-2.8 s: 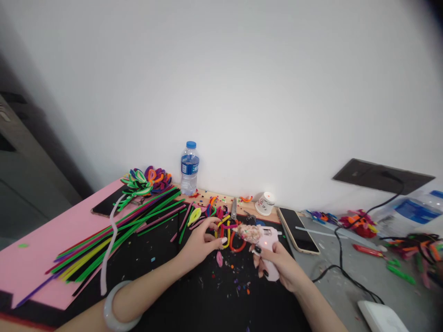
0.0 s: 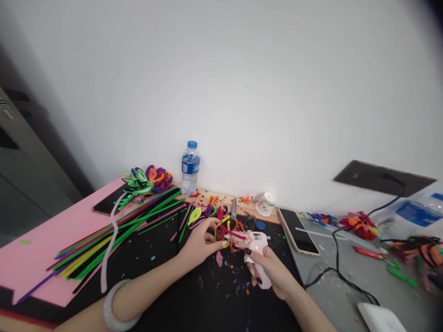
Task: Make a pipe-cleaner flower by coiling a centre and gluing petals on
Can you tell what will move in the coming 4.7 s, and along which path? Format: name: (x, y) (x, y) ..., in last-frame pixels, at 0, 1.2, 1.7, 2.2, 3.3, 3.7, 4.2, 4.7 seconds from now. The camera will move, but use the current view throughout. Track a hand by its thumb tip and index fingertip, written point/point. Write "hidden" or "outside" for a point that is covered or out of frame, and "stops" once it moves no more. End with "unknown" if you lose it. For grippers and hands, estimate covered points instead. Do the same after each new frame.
pale pink hot glue gun: (255, 244) (306, 220) (331, 240) hidden (332, 249) stops
left hand: (224, 242)/(221, 225) (224, 239)/(221, 224) (223, 240)/(222, 225) (225, 242)/(222, 225) (224, 243)/(219, 235) stops
right hand: (247, 249)/(250, 258) (305, 231)/(308, 221) (338, 249)/(343, 250) unknown

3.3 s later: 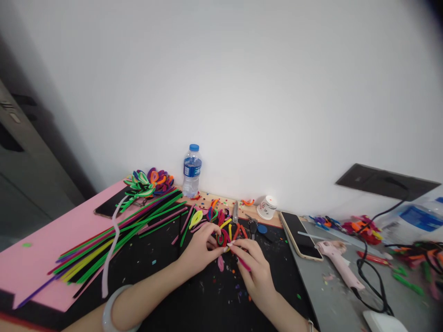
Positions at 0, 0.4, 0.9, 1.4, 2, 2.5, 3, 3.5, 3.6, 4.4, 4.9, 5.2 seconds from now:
right hand: (243, 259)/(229, 248) (240, 260)/(228, 251) (241, 257)/(229, 251) (238, 259)/(226, 252) (237, 258)/(225, 253) (239, 257)/(234, 254) (235, 258)/(231, 258) stops

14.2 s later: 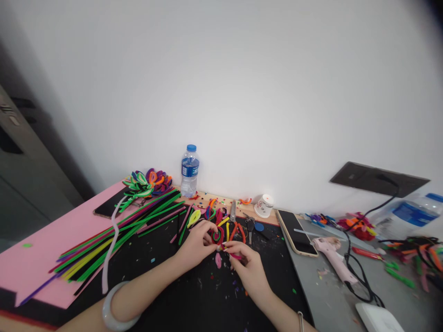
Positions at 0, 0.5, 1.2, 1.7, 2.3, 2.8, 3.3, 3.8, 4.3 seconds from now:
magenta, red and green pipe-cleaner coil: (218, 234) (218, 234) (217, 234) (217, 235) (218, 235) (219, 238) (219, 237) (220, 238) (222, 243)
left hand: (218, 244)/(217, 236) (218, 244)/(217, 236) (217, 245)/(219, 229) (217, 246)/(220, 231) (220, 245)/(223, 231) (221, 249)/(222, 232) (221, 248)/(223, 233) (222, 245)/(222, 231) (224, 245)/(224, 242)
right hand: (231, 257)/(226, 256) (231, 257)/(226, 256) (231, 257)/(226, 256) (231, 256)/(226, 255) (233, 255)/(228, 254) (236, 248)/(232, 246) (236, 248)/(233, 246) (236, 247)/(235, 248) (239, 241)/(239, 243)

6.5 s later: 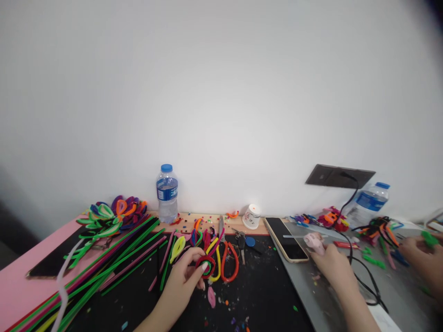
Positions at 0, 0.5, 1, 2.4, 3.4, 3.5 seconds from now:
pale pink hot glue gun: hidden (275, 252) (253, 271) stops
magenta, red and green pipe-cleaner coil: (207, 266) (206, 267) (213, 273) (210, 273) (208, 270) (209, 270)
left hand: (207, 263)/(205, 257) (207, 264)/(206, 257) (210, 272)/(210, 265) (209, 271)/(209, 265) stops

